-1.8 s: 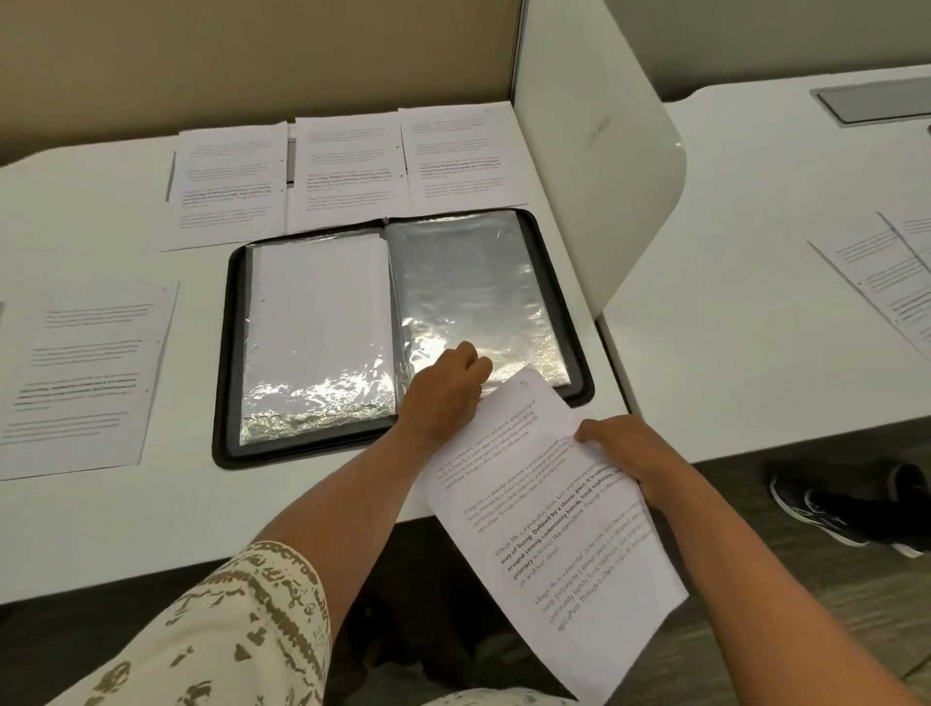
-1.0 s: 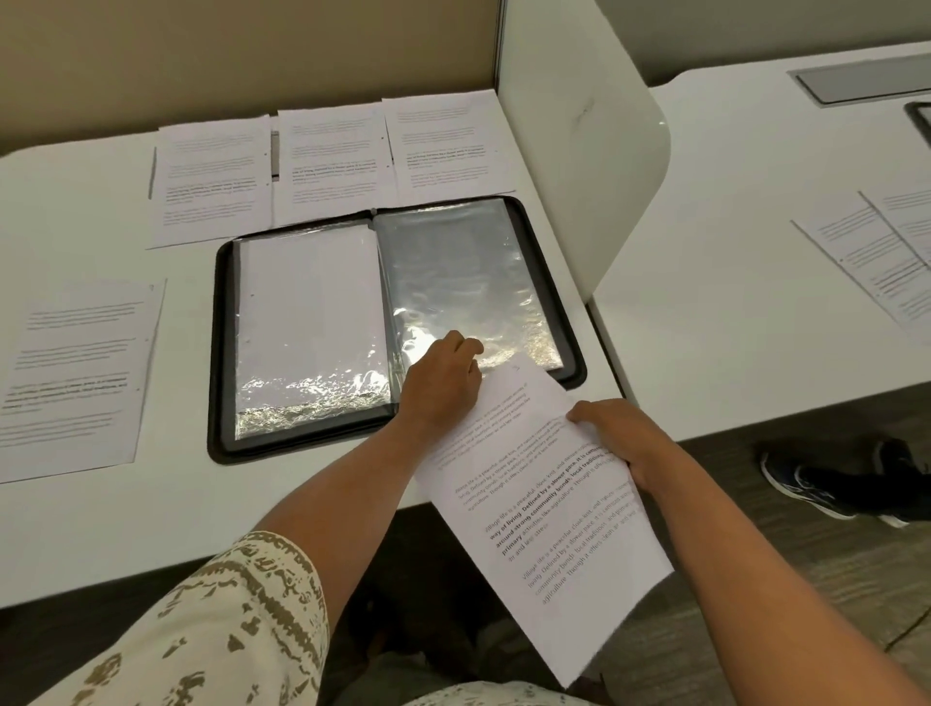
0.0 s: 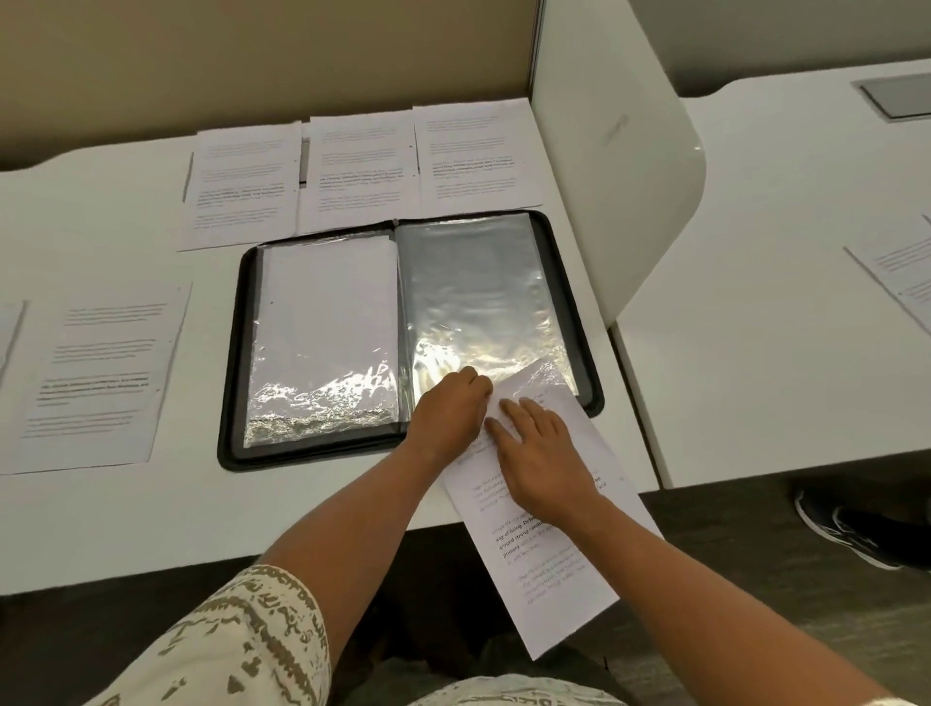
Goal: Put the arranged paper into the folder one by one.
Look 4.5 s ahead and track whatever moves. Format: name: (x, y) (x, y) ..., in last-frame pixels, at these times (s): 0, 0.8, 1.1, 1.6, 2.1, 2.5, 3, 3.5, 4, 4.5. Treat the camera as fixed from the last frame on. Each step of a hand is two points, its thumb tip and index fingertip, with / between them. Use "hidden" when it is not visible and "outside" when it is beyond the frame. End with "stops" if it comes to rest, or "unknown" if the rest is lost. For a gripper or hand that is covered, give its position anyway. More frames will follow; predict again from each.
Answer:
printed paper sheet: (544, 509) (498, 452) (503, 447) (518, 451) (508, 433) (489, 355) (485, 339) (479, 295) (476, 301) (426, 266)
left hand: (484, 389)/(485, 390) (485, 386)/(483, 382) (483, 389)/(483, 379) (490, 397)/(485, 389) (485, 391)/(485, 391) (482, 393)/(480, 392) (483, 382)/(484, 379) (476, 384)/(475, 384) (479, 398)/(474, 382) (374, 328)/(386, 349)
right hand: (502, 449)/(493, 418) (480, 400)/(487, 357) (510, 405)/(501, 400) (612, 500)/(599, 518) (523, 519)/(528, 500) (503, 433)/(511, 419) (494, 428)/(488, 425) (477, 398)/(470, 382) (536, 365)/(534, 374) (401, 349)/(401, 355)

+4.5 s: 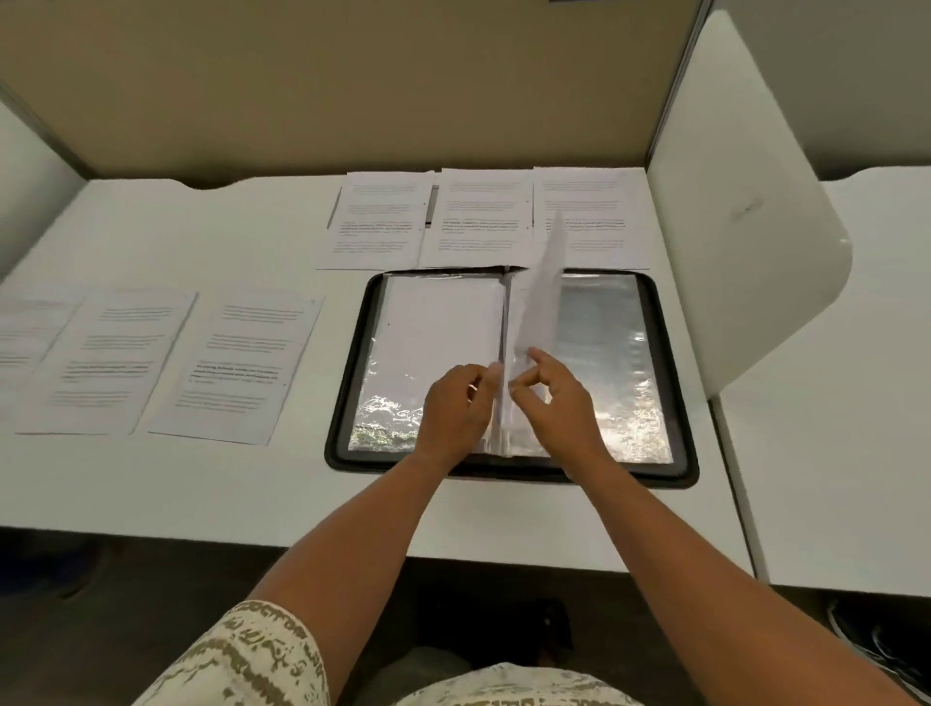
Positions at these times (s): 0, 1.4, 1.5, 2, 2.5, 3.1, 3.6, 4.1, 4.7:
printed paper sheet: (538, 313) (427, 355) stops
printed paper sheet: (378, 220) (378, 220) (378, 220) (378, 220) (374, 219) (349, 210) (359, 243) (433, 324) (465, 421)
left hand: (493, 363)/(496, 383) (360, 372)/(360, 374) (358, 356)/(361, 358) (338, 264)/(337, 259) (332, 250)/(314, 254) (301, 240)/(305, 240) (304, 299)/(305, 294) (358, 385)/(356, 378) (381, 397)/(385, 404)
right hand: (513, 386)/(513, 392) (442, 362)/(440, 362) (433, 347)/(431, 345) (408, 255)/(409, 252) (393, 265)/(394, 265) (391, 256)/(388, 253) (416, 280)/(418, 284) (476, 331)/(473, 325) (516, 434)/(509, 422)

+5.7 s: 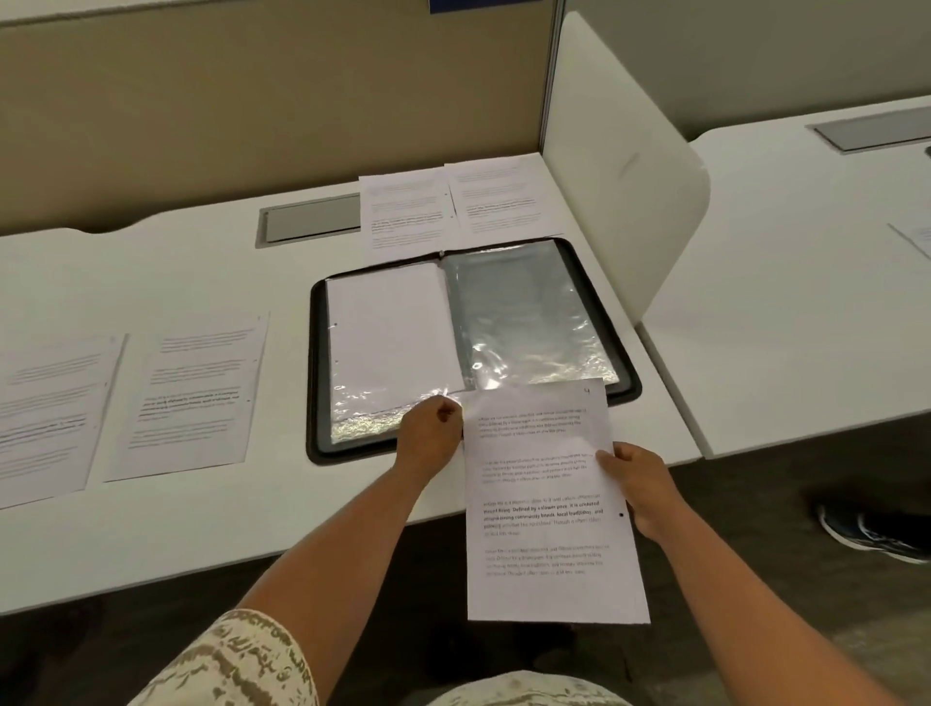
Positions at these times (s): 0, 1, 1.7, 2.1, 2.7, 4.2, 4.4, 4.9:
printed paper sheet: (547, 498) (605, 515) (594, 504) (602, 479) (592, 476) (572, 429) stops
left hand: (455, 414)/(463, 416) (520, 385)/(521, 399) (526, 373)/(524, 379) (530, 386)/(524, 387) (530, 385)/(524, 386) (533, 384)/(528, 390) (531, 385)/(527, 394) (529, 383)/(531, 388)
right hand: (599, 457)/(588, 457) (635, 444)/(626, 462) (607, 414)/(602, 426) (628, 402)/(619, 407) (579, 415)/(564, 403) (644, 420)/(642, 416) (674, 449)/(678, 459) (601, 501)/(594, 498)

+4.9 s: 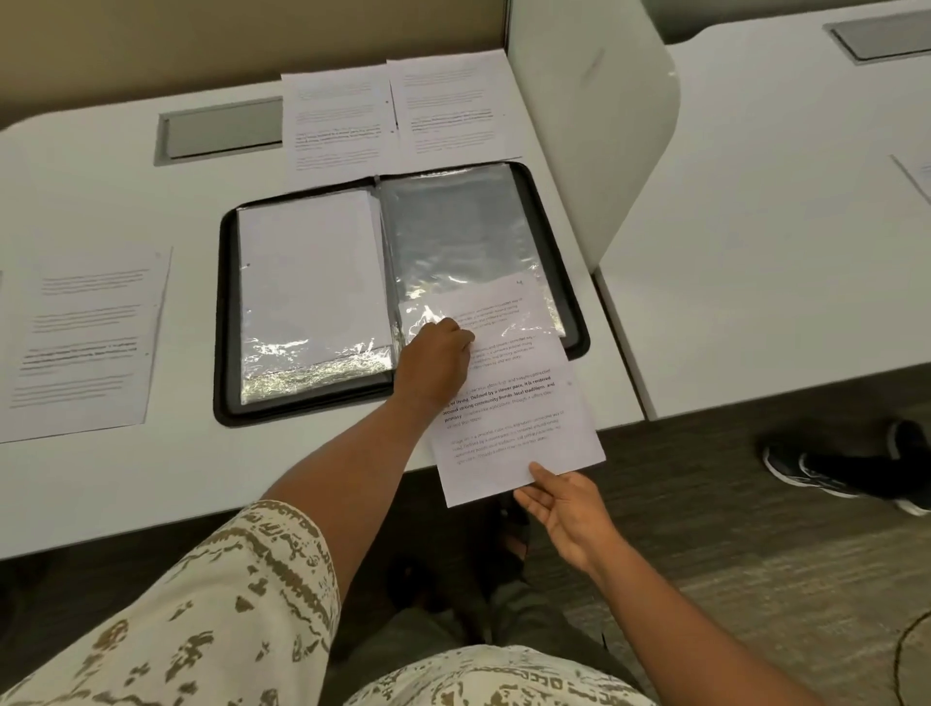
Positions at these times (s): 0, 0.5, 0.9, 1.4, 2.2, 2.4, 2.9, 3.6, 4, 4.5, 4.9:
printed paper sheet: (506, 390) (505, 363) (501, 344) (478, 293) (464, 257) (462, 244) (467, 245) (441, 226) (310, 226) (289, 280) (292, 276)
left hand: (463, 339)/(467, 343) (462, 336)/(464, 338) (464, 340)/(464, 340) (465, 343)/(463, 337) (484, 318)/(480, 318) (484, 319)/(480, 320) (482, 321)/(479, 322) (427, 287)/(417, 290) (284, 246)/(303, 275) (230, 306)/(233, 310) (229, 306)/(228, 315)
right hand: (531, 468)/(527, 462) (536, 423)/(542, 413) (516, 420)/(523, 411) (496, 357)/(501, 348) (495, 326)/(492, 326) (491, 321)/(489, 311) (566, 291)/(573, 313) (461, 266)/(469, 260) (308, 296)/(307, 295) (314, 334)/(313, 318) (315, 311)/(317, 314)

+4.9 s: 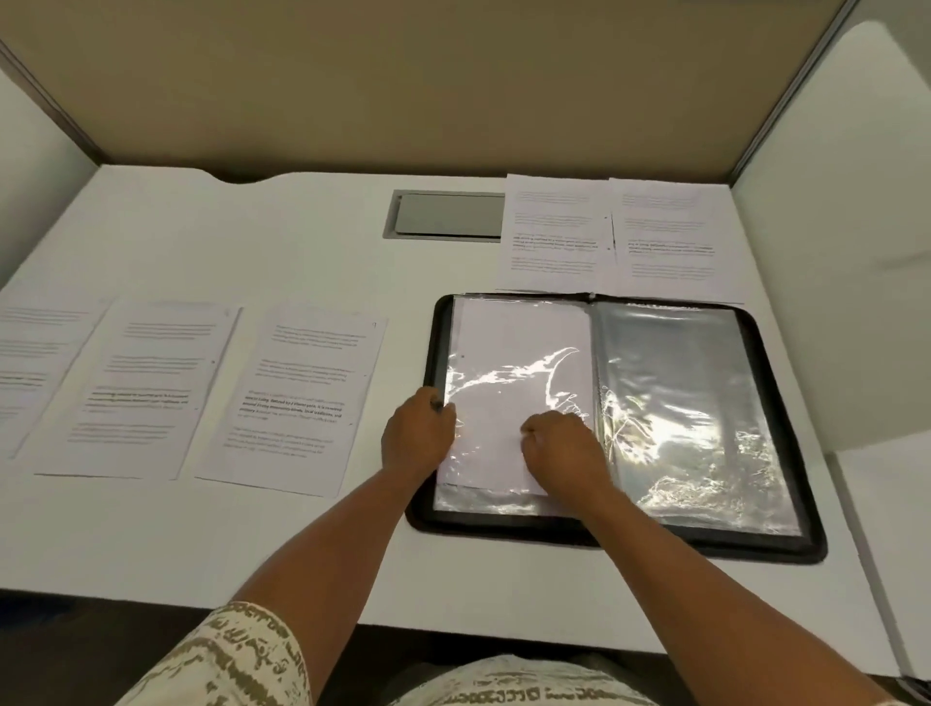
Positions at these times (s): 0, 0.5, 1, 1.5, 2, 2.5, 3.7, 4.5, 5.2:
printed paper sheet: (557, 233) (557, 233) (557, 233) (553, 232) (540, 230) (511, 267) (598, 479) (705, 634) (738, 702)
left hand: (447, 404)/(443, 412) (505, 304)/(500, 297) (521, 266)/(501, 256) (513, 259)/(495, 262) (503, 261)/(508, 253) (496, 301)/(493, 282) (523, 471)/(527, 459) (638, 576)/(638, 567) (709, 522)/(703, 500)
right hand: (531, 432)/(524, 430) (593, 310)/(584, 302) (571, 276)/(573, 271) (570, 282)/(566, 278) (579, 270)/(577, 261) (612, 314)/(611, 314) (678, 532)/(664, 517) (800, 625)/(779, 609) (822, 657)/(803, 660)

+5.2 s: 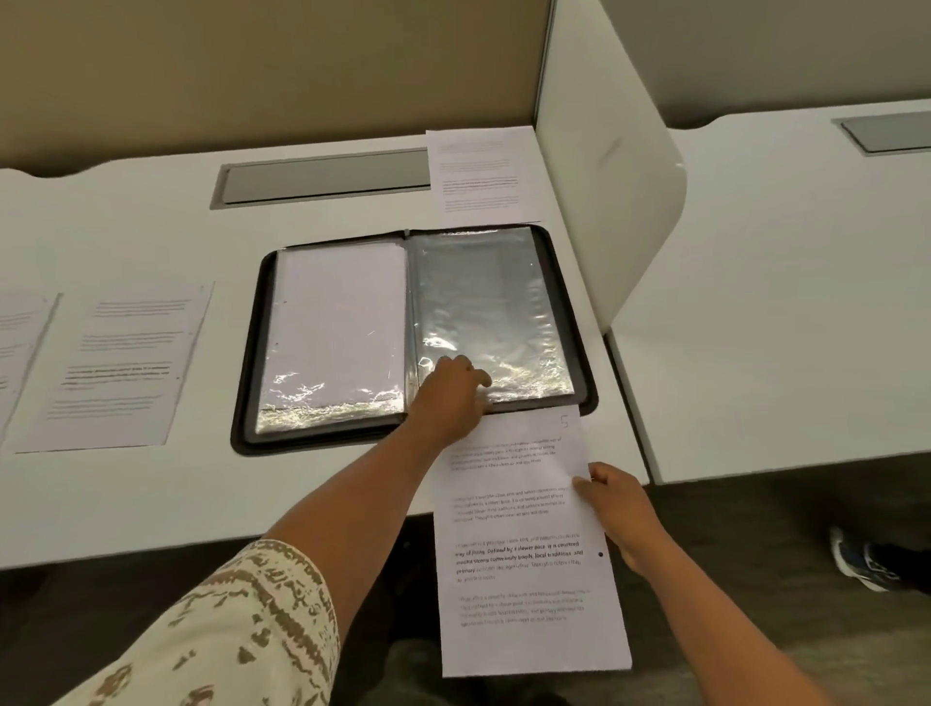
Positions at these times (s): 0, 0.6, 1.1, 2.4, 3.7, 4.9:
printed paper sheet: (525, 539) (536, 539) (530, 538) (525, 505) (492, 458) (499, 452)
left hand: (489, 398)/(487, 384) (482, 384)/(476, 399) (491, 377)/(477, 395) (491, 390)/(485, 392) (479, 396)/(482, 388) (489, 395)/(488, 393)
right hand: (575, 482)/(565, 489) (574, 470)/(562, 475) (554, 455)/(544, 461) (548, 434)/(538, 420) (456, 412)/(452, 375) (554, 434)/(554, 429)

